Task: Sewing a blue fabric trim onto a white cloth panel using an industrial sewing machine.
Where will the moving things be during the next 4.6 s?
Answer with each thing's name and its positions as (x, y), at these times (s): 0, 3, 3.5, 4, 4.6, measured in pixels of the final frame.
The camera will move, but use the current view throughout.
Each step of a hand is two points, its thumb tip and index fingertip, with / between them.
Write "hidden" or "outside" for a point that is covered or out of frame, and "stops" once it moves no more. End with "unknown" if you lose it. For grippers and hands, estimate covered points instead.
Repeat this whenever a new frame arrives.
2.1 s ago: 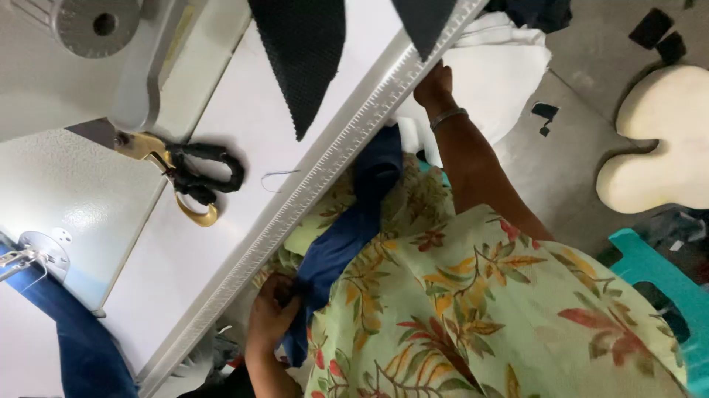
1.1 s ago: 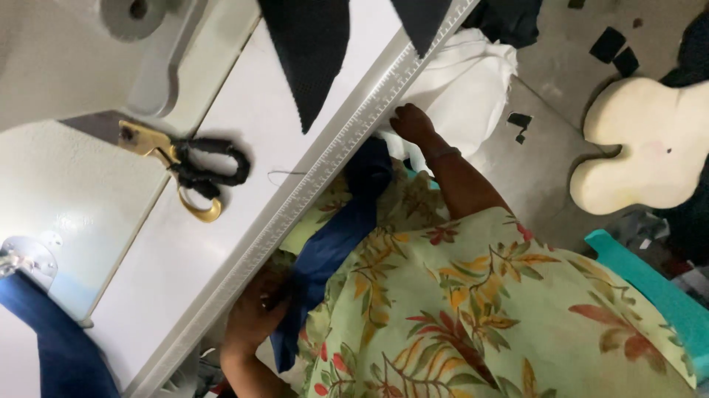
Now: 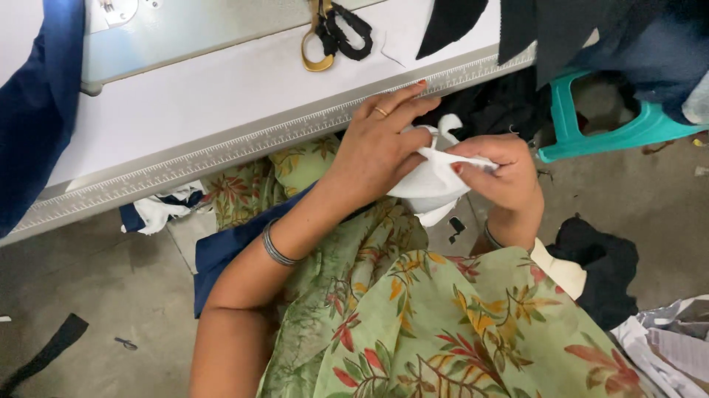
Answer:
white cloth panel: (434, 182) (387, 217) (73, 197) outside outside
left hand: (422, 158)/(423, 144) (306, 233)/(293, 185) outside outside outside

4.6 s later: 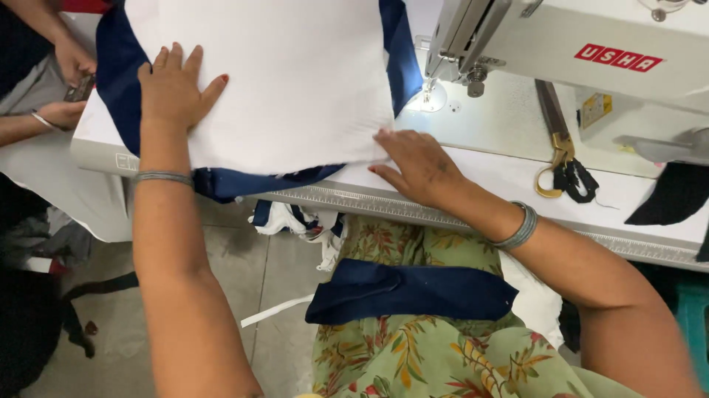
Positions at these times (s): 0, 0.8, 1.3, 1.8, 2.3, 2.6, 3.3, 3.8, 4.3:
white cloth panel: (277, 77) (224, 91) (227, 81) (245, 78) (231, 81) (225, 72) (201, 87) (205, 95) (187, 128)
panel with blue fabric trim: (249, 182) (359, 63) (343, 90) (340, 100) (342, 99) (342, 95) (341, 107) (345, 114) (347, 126)
left hand: (222, 78)/(191, 45) (350, 98)/(346, 94) (348, 106)/(331, 110) (331, 118)/(339, 97) (319, 103)/(330, 82) (321, 96)/(329, 91) (323, 99)/(323, 98) (330, 96)/(322, 73) (340, 111)/(337, 85)
right hand: (373, 168)/(377, 137) (378, 124)/(379, 116) (365, 136)/(368, 119) (363, 128)/(364, 114) (364, 123)/(368, 117) (367, 123)/(369, 117) (372, 127)/(372, 123) (383, 133)/(381, 125) (542, 191)/(567, 169)

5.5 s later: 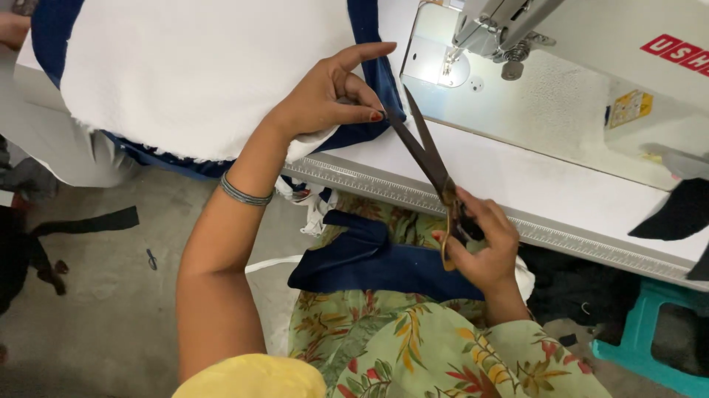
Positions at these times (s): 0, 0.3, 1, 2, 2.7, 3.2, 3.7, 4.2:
white cloth panel: (199, 66) (199, 66) (199, 66) (199, 66) (232, 48) (237, 62) (252, 76) (253, 31)
panel with blue fabric trim: (379, 88) (380, 74) (384, 84) (389, 92) (407, 96) (407, 96) (403, 116) (360, 138)
scissors with brass and black handles: (445, 186) (428, 170) (428, 165) (479, 177) (586, 126) (615, 140) stops
left hand: (377, 117)/(392, 53) (381, 127)/(396, 42) (382, 135)/(401, 48) (383, 130)/(399, 46) (369, 50)/(355, 14) (352, 65)/(346, 34) (323, 164)/(311, 155) (292, 37)/(280, 33)
right hand: (442, 232)/(462, 187) (430, 217)/(446, 167) (430, 216)/(446, 167) (483, 226)/(494, 187) (560, 174)/(579, 151) (383, 76)/(373, 71) (389, 92)/(367, 75) (379, 89)/(384, 83)

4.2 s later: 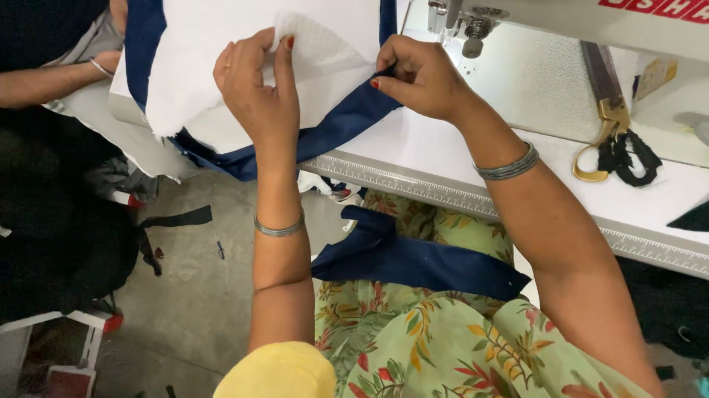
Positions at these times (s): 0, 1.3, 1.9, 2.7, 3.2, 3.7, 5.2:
white cloth panel: (249, 39) (245, 56) (241, 59) (241, 62) (242, 68) (283, 55) (336, 105)
panel with blue fabric trim: (327, 127) (259, 148) (257, 148) (258, 151) (246, 161) (294, 131) (327, 137)
left hand: (286, 41)/(275, 39) (356, 83)/(354, 75) (359, 82)/(359, 75) (366, 88)/(370, 80) (354, 84)/(352, 75) (263, 160)/(243, 149) (212, 160)/(206, 158)
right hand: (377, 82)/(382, 76) (382, 76)/(380, 70) (401, 75)/(384, 65) (390, 82)/(376, 68) (393, 70)/(391, 66) (454, 29)/(457, 35) (501, 47)/(492, 46)

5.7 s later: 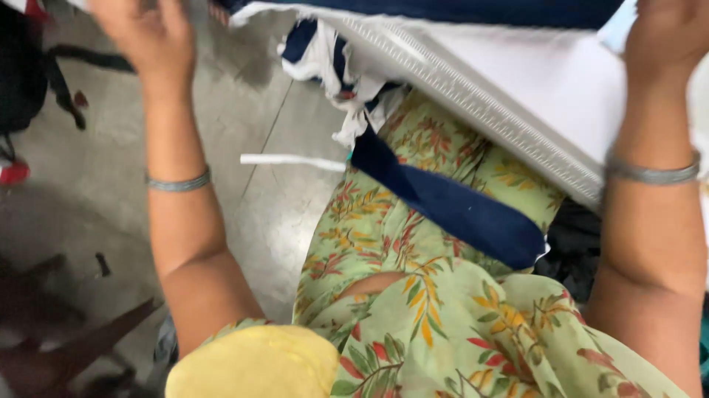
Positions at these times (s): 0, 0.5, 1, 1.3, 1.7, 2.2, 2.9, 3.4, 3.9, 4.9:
panel with blue fabric trim: (454, 11) outside (341, 4) (372, 10) (451, 40) (468, 46) (469, 53) (449, 27) (444, 37) (472, 51)
right hand: (649, 5)/(636, 12) outside (592, 32)/(585, 25) (583, 56)/(579, 48) (645, 67)/(654, 64) (662, 79)/(664, 72) (660, 85)/(671, 77) (637, 71)/(641, 68) (627, 79)/(631, 78) (658, 80)/(658, 81)

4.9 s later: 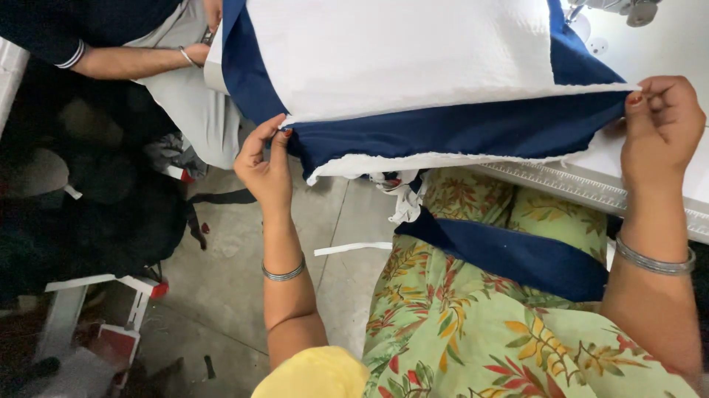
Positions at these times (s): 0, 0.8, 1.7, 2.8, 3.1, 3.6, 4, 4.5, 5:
white cloth panel: (404, 53) (188, 169) (295, 46) (276, 59) (275, 57) (271, 59) (268, 61) stops
panel with blue fabric trim: (449, 130) outside (453, 119) (445, 126) stops
left hand: (283, 130)/(279, 119) (152, 22)/(143, 15) (512, 16)/(522, 10) (494, 34)/(488, 23) (494, 35)/(489, 25) (489, 27)/(489, 20) (490, 28)/(490, 20) (499, 27)/(497, 23) (497, 24)/(495, 23)
right hand: (634, 98)/(636, 98) (343, 341)/(334, 338) (444, 220)/(441, 219) (511, 44)/(504, 43) (508, 41)/(501, 47) (512, 37)/(505, 46) (509, 39)/(505, 46) (511, 39)/(513, 41) (509, 34)/(509, 38)

